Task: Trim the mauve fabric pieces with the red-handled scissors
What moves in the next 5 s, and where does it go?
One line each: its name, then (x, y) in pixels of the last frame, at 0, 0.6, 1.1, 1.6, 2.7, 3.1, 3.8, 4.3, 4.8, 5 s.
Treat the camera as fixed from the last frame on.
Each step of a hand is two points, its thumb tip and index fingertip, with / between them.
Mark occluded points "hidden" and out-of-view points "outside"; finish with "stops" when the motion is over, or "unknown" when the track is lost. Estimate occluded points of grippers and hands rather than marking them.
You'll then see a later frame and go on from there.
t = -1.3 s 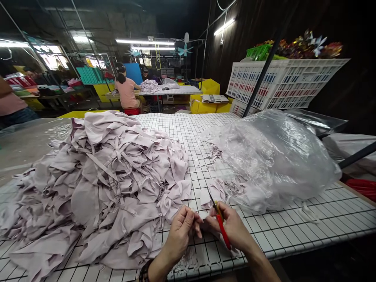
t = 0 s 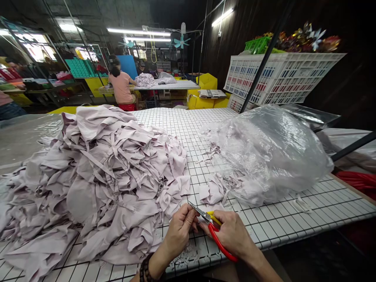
red and yellow handled scissors: (211, 223) (215, 220) (214, 196) (216, 203) (205, 211) (206, 214) (202, 206) (205, 214) (205, 227) (205, 228)
mauve fabric piece: (199, 222) (190, 211) (184, 211) (190, 204) (179, 196) (180, 203) (176, 207) (181, 204) (178, 207) (178, 207)
left hand: (195, 211)/(198, 217) (157, 202)/(156, 212) (159, 201)/(152, 196) (188, 208)/(188, 210) (175, 181)/(173, 183) (186, 207)/(191, 225) (185, 218)/(189, 224) (183, 213)/(189, 218) (188, 219)/(191, 228) (188, 219)/(191, 230)
right hand: (204, 224)/(220, 230) (207, 227)/(209, 217) (206, 201)/(207, 198) (216, 205)/(214, 202) (197, 213)/(196, 213) (195, 213)/(194, 216) (193, 209)/(194, 204) (195, 218)/(200, 216) (198, 237)/(208, 227) (198, 235)/(209, 228)

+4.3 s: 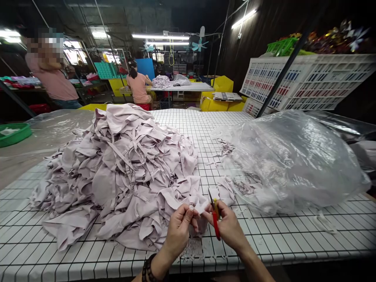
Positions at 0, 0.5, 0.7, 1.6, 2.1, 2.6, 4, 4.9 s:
red and yellow handled scissors: (214, 213) (213, 226) (213, 227) (218, 228) (247, 216) (225, 196) (247, 205) (224, 215)
mauve fabric piece: (191, 201) (188, 202) (188, 203) (188, 201) (184, 190) hidden hidden hidden
mauve fabric piece: (225, 191) (225, 191) (225, 191) (225, 191) (225, 191) (225, 191) (228, 182) (211, 198)
left hand: (193, 208)/(198, 215) (197, 215)/(200, 224) (197, 215)/(199, 226) (199, 214)/(202, 221) (179, 181)/(180, 178) unknown
right hand: (203, 215)/(209, 214) (206, 234)/(216, 226) (206, 232)/(217, 227) (210, 230)/(225, 233) (240, 214)/(243, 217) (223, 195)/(223, 193) (234, 205)/(232, 205) (217, 214)/(218, 206)

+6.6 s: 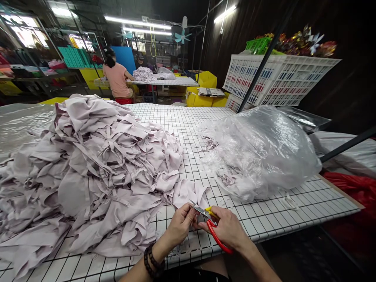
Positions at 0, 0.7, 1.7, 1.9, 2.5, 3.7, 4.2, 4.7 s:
red and yellow handled scissors: (210, 219) (214, 191) (209, 219) (197, 213) (199, 216) (204, 228) (208, 224) (221, 220)
mauve fabric piece: (190, 195) (189, 201) (174, 206) (174, 207) (173, 205) (174, 207) (173, 207) (171, 183)
left hand: (196, 210)/(198, 217) (192, 222)/(192, 231) (192, 216)/(194, 218) (190, 220)/(193, 219) (184, 215)/(190, 219) (188, 217)/(191, 225) (187, 218)/(186, 214) (170, 190)/(170, 180)
right hand: (202, 224)/(214, 223) (213, 194)/(213, 192) (203, 223)/(203, 220) (192, 219)/(190, 209) (189, 217)/(193, 214) (199, 230)/(210, 231) (203, 226)/(216, 230) (211, 219)/(221, 226)

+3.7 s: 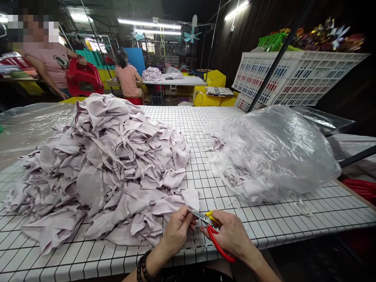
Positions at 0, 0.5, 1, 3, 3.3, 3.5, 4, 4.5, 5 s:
red and yellow handled scissors: (210, 226) (214, 222) (227, 219) (288, 155) (290, 162) (285, 168) (269, 172) (226, 186) (231, 172)
mauve fabric piece: (181, 203) (180, 202) (178, 179) hidden hidden hidden hidden hidden hidden
mauve fabric piece: hidden hidden hidden hidden hidden hidden hidden (197, 173) (199, 181)
bunch of mauve fabric pieces: hidden hidden hidden (247, 149) (249, 150) (246, 155) (238, 158) (224, 162) (224, 162)
left hand: (194, 213)/(197, 221) (193, 214)/(193, 210) (177, 187)/(177, 177) (191, 118)/(180, 120) (237, 144)/(232, 144) (238, 145)/(235, 143) unknown
right hand: (205, 226)/(216, 229) (209, 223)/(222, 228) (217, 217)/(227, 225) (284, 155)/(285, 153) (286, 159)/(290, 155) (282, 166)/(284, 162) (266, 172)/(265, 169) (216, 183)/(220, 181) (219, 167)/(225, 170)

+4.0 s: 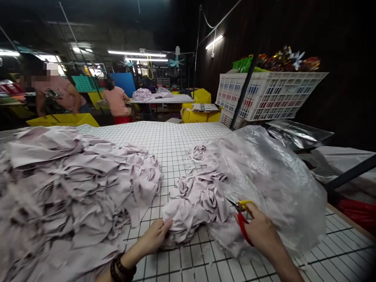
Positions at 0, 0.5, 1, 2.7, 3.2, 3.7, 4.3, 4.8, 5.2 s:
red and yellow handled scissors: (241, 211) (178, 244) (187, 220) (200, 214) (177, 227) (174, 249) (176, 260) (164, 279) (162, 280)
mauve fabric piece: hidden (142, 224) (151, 233) (167, 220) (153, 221) (145, 230) (144, 234) stops
bunch of mauve fabric pieces: (203, 194) (113, 255) stops
right hand: (238, 212)/(238, 206) (166, 239)/(172, 235) (173, 213)/(184, 214) (193, 216)/(196, 212) (176, 233)/(174, 222) (160, 252)/(166, 237) (159, 264)/(169, 255) outside/(168, 281) outside/(166, 281)

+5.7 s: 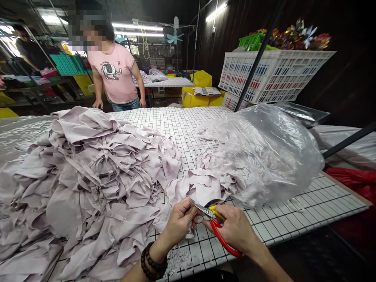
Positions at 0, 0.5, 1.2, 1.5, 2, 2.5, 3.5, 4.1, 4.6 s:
red and yellow handled scissors: (214, 219) (229, 205) (212, 224) (222, 209) (207, 209) (213, 216) (219, 217) stops
mauve fabric piece: (194, 190) (193, 190) (188, 195) (188, 192) (182, 196) (182, 195) (181, 193) (160, 186) (141, 150)
left hand: (199, 207)/(200, 215) (170, 198)/(174, 203) (206, 209)/(208, 216) (201, 208)/(202, 211) (194, 206)/(197, 211) (197, 207)/(199, 211) (196, 210)/(194, 207) (153, 166)/(153, 166) (146, 122)/(149, 131)
right hand: (207, 220)/(217, 224) (221, 207)/(224, 201) (203, 228)/(207, 225) (215, 213)/(213, 204) (199, 209)/(202, 206) (206, 226)/(215, 217) (211, 219)/(224, 222) unknown

